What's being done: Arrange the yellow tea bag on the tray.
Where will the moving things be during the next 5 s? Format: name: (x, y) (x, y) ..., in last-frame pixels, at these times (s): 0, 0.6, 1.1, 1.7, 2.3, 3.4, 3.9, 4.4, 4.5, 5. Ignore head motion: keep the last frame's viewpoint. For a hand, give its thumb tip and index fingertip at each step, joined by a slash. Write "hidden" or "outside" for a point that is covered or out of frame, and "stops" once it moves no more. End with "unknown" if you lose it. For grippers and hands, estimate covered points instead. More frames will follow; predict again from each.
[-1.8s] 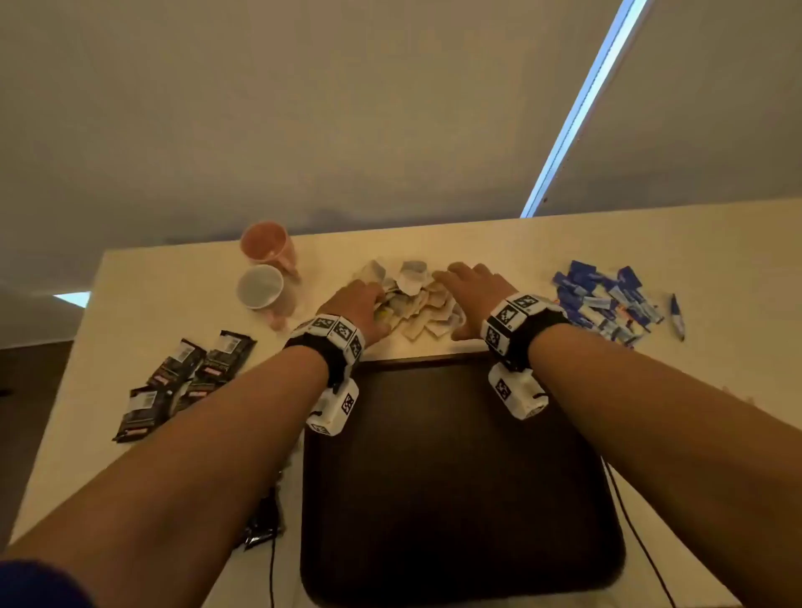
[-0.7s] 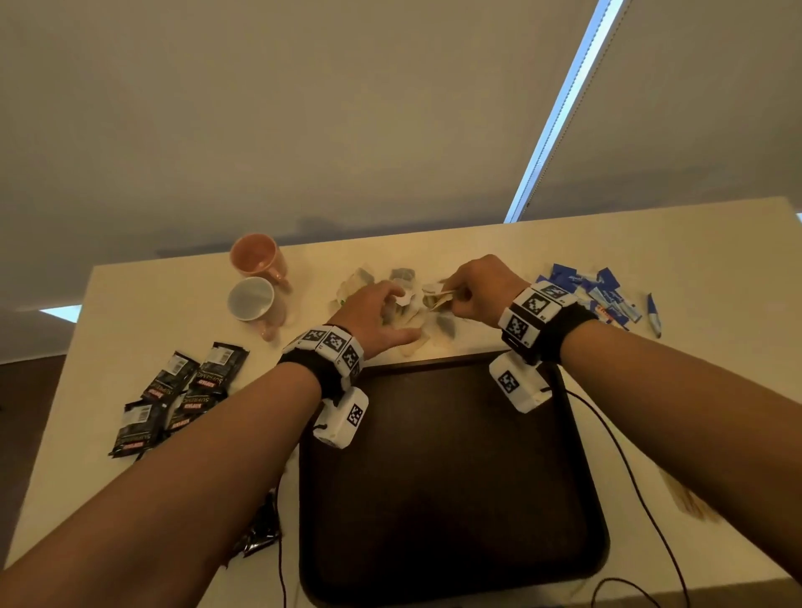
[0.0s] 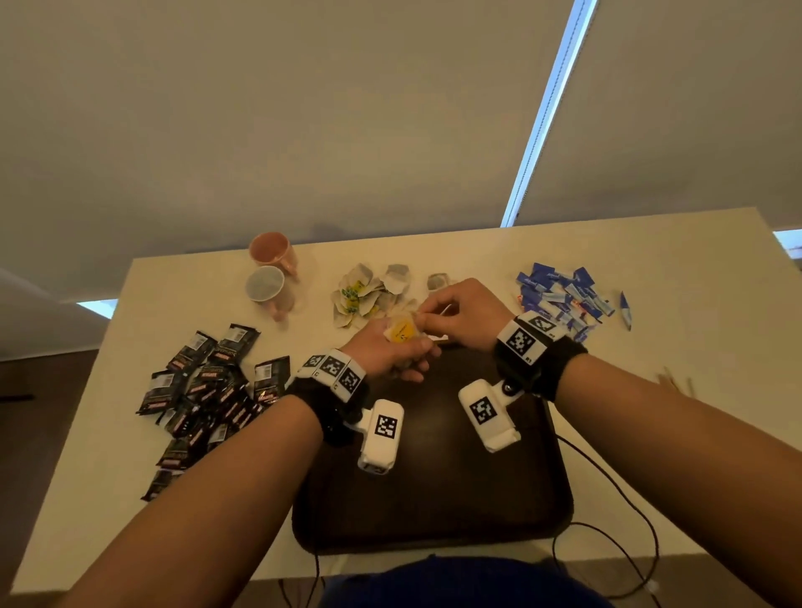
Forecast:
first bunch of tea bags: (401, 330) (355, 365) (369, 360) (366, 360) (357, 361) (299, 361) (288, 363) (289, 361) (287, 361) (293, 366)
yellow-tag tea bag: hidden hidden (393, 350) (391, 365) (384, 373) (350, 366) (330, 362) (329, 362) (328, 361) (324, 358)
left hand: (430, 343)/(433, 336) (386, 384)/(396, 374) (380, 361)/(395, 348) (387, 366)/(390, 367) (382, 370)/(383, 365) (314, 356)/(324, 359) (303, 357)/(312, 361) (303, 356)/(312, 360) stops
right hand: (417, 319)/(416, 319) (355, 358)/(350, 345) (395, 336)/(398, 332) (388, 359)/(385, 339) (381, 362)/(379, 344) (356, 359)/(359, 355) (329, 355)/(337, 348) (334, 355)/(337, 352) (332, 354)/(337, 348) (347, 340)/(350, 338)

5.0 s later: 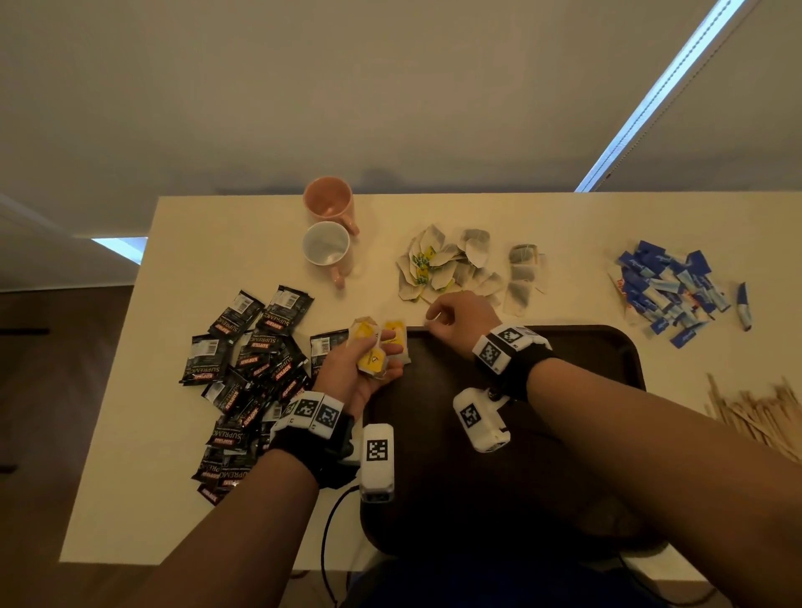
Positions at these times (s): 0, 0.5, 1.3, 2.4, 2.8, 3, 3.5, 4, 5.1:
first bunch of tea bags: (368, 349) (427, 378) (441, 376) (365, 361) (347, 354) (346, 351) (343, 352) (344, 352) (428, 368)
yellow-tag tea bag: hidden hidden (442, 380) (437, 363) (398, 365) (397, 363) (391, 361) (392, 354) (392, 354)
left hand: (375, 333)/(393, 336) (437, 355)/(455, 360) (440, 343)/(468, 346) (361, 349)/(390, 354) (345, 341)/(374, 349) (345, 338)/(374, 346) (340, 340)/(369, 347) (343, 340)/(373, 346) (416, 335)/(457, 349)
right hand: (427, 321)/(428, 317) (442, 352)/(444, 343) (447, 385)/(448, 364) (436, 363)/(442, 354) (394, 362)/(400, 354) (393, 354)/(410, 348) (388, 360)/(405, 357) (392, 361)/(406, 357) (437, 357)/(439, 344)

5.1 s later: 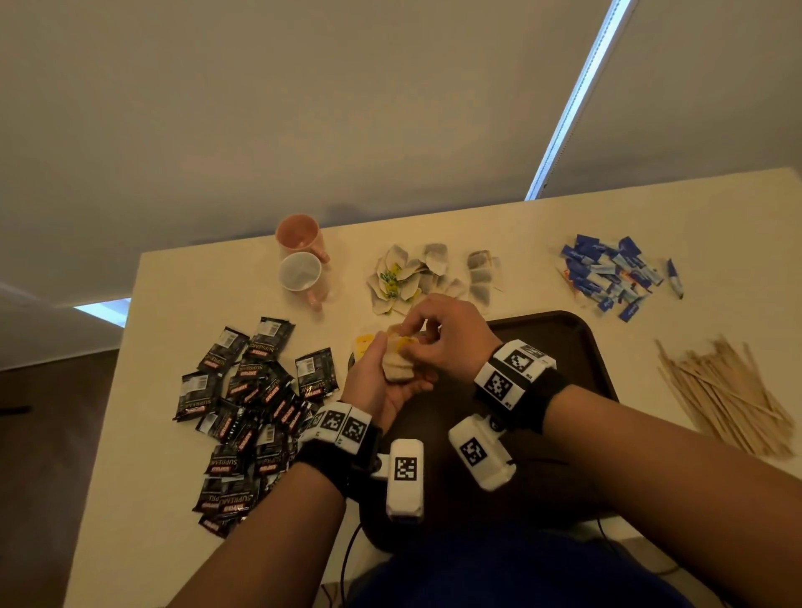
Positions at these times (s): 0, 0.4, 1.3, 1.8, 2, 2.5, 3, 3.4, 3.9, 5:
first bunch of tea bags: (399, 360) (403, 359) (326, 344) (333, 347) (333, 347) (370, 353) (398, 350) hidden hidden hidden
yellow-tag tea bag: (400, 346) (405, 342) (384, 374) (370, 378) (369, 378) hidden hidden hidden hidden hidden
brown tea bag with white tag: hidden hidden (326, 334) (333, 337) (333, 338) (373, 341) (410, 325) (436, 340) (432, 342) hidden
white tea bag: hidden hidden hidden hidden hidden hidden hidden (376, 345) (375, 347) (432, 334)
left hand: (384, 332)/(422, 339) (389, 334)/(424, 340) (306, 322)/(351, 332) (312, 328)/(357, 335) (311, 329)/(357, 335) (355, 327)/(388, 335) (413, 357)/(427, 352) (385, 346)/(400, 348) (385, 348)/(400, 351) (410, 366)/(419, 361)
right hand: (403, 347)/(403, 334) (407, 348)/(414, 341) (384, 365)/(381, 358) (371, 370)/(378, 356) (374, 377)/(386, 375) (377, 337)/(380, 330) (417, 324)/(426, 318) (435, 336)/(442, 329) (432, 336)/(438, 334) (437, 327)/(440, 324)

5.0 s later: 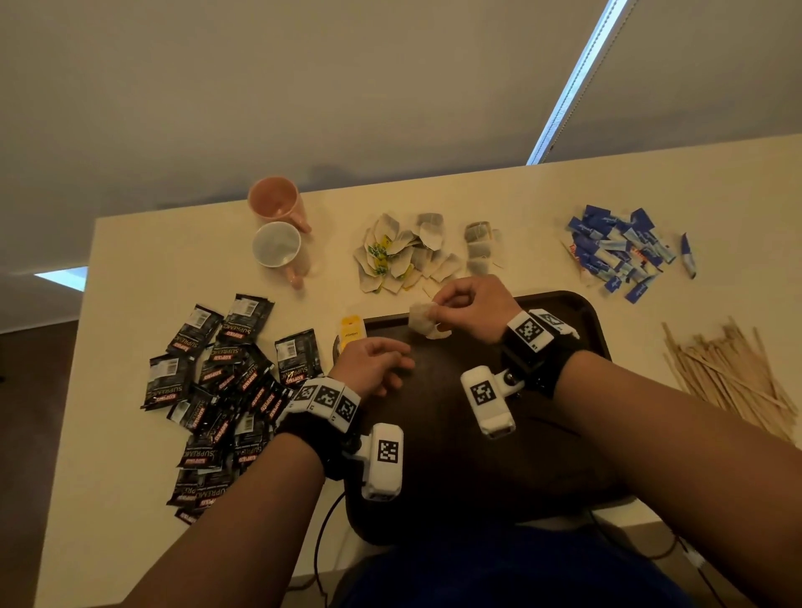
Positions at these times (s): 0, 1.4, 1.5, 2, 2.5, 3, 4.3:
white tea bag: (425, 320) (442, 328) stops
second bunch of tea bags: (479, 247) (473, 254) (472, 255) (472, 228) (409, 330) (395, 352) (379, 365)
left hand: (400, 353)/(409, 348) (406, 329)/(417, 325) (412, 327)/(423, 322) (420, 303)/(426, 299) (398, 299)/(423, 300) (383, 304)/(399, 297) (380, 331)/(389, 323)
right hand: (430, 312)/(434, 308) (477, 272)/(465, 241) (475, 264)/(469, 247) (451, 254)/(453, 233) (393, 359)/(386, 303) (405, 342)/(399, 287) (414, 293)/(414, 292)

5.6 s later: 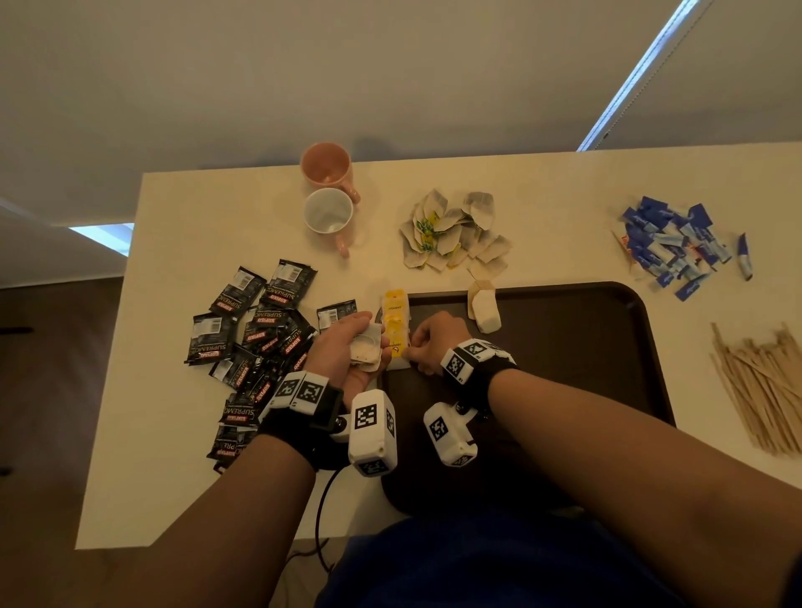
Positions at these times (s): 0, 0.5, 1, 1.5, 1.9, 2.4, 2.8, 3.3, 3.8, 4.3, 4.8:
second bunch of tea bags: (366, 347) (374, 336) (396, 347) (407, 347) (403, 344) (403, 345) (401, 348) (372, 347) (366, 350) (377, 352) (414, 351)
yellow-tag tea bag: hidden hidden hidden hidden hidden hidden (433, 298) (425, 370) (397, 367) (401, 372) hidden
blue-tag tea bag: hidden hidden hidden (418, 319) (415, 306) (414, 308) (413, 312) (377, 309) (370, 312) (384, 312) (426, 309)
left hand: (368, 319)/(374, 316) (372, 305)/(385, 313) (401, 306)/(418, 313) (410, 314)/(417, 302) (410, 312)/(419, 306) (407, 311)/(418, 307) (405, 313)/(418, 313) (373, 309)/(384, 312) (364, 314)/(377, 316) (377, 315)/(390, 318) (409, 299)/(437, 305)
right hand: (402, 352)/(411, 354) (400, 349)/(392, 319) (403, 343)/(394, 331) (424, 302)/(418, 301) (418, 310)/(425, 307) (420, 297)/(420, 293) (440, 278)/(435, 281) (424, 351)/(420, 351) (394, 344)/(405, 350) (400, 313)/(401, 330) (430, 300)/(434, 303)

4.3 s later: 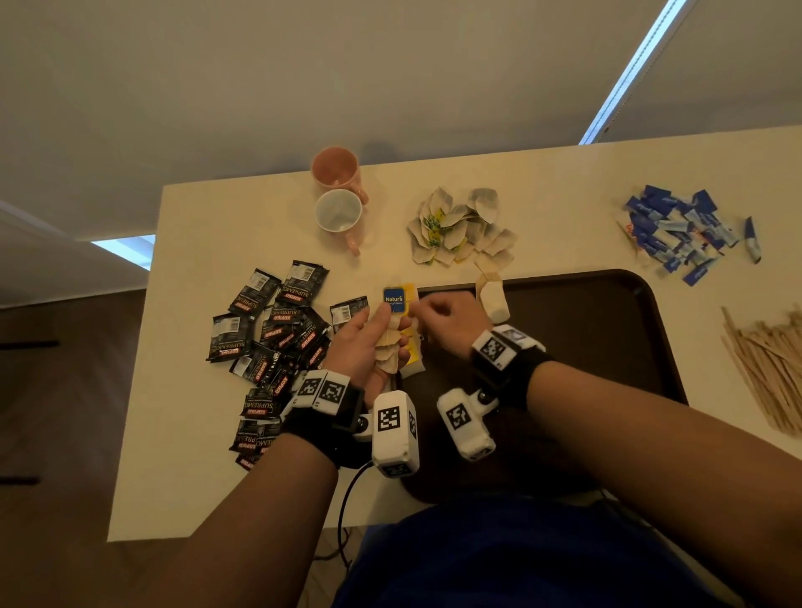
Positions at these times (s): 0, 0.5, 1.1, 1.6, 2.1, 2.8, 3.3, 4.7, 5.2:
second bunch of tea bags: (388, 341) (424, 338) (430, 339) (423, 333) (421, 334) (425, 324) (427, 339) (430, 347) (425, 338)
blue-tag tea bag: (393, 301) (433, 295) (478, 268) (498, 312) (489, 307) stops
brown tea bag with white tag: hidden hidden hidden hidden hidden hidden (431, 310) (458, 284) (484, 323)
left hand: (387, 305)/(400, 308) (418, 287)/(445, 293) (425, 294)/(446, 305) (420, 291)/(439, 300) (420, 293)/(437, 301) (404, 287)/(441, 294) (409, 292)/(447, 303) (441, 302)/(448, 307) (422, 310)/(445, 304)
right hand: (409, 303)/(411, 320) (438, 286)/(442, 290) (485, 263)/(486, 261) (497, 307)/(498, 304) (487, 295)/(506, 303) (443, 330)/(432, 294) (442, 304)/(439, 300) (471, 280)/(473, 281) (490, 318)/(490, 320)

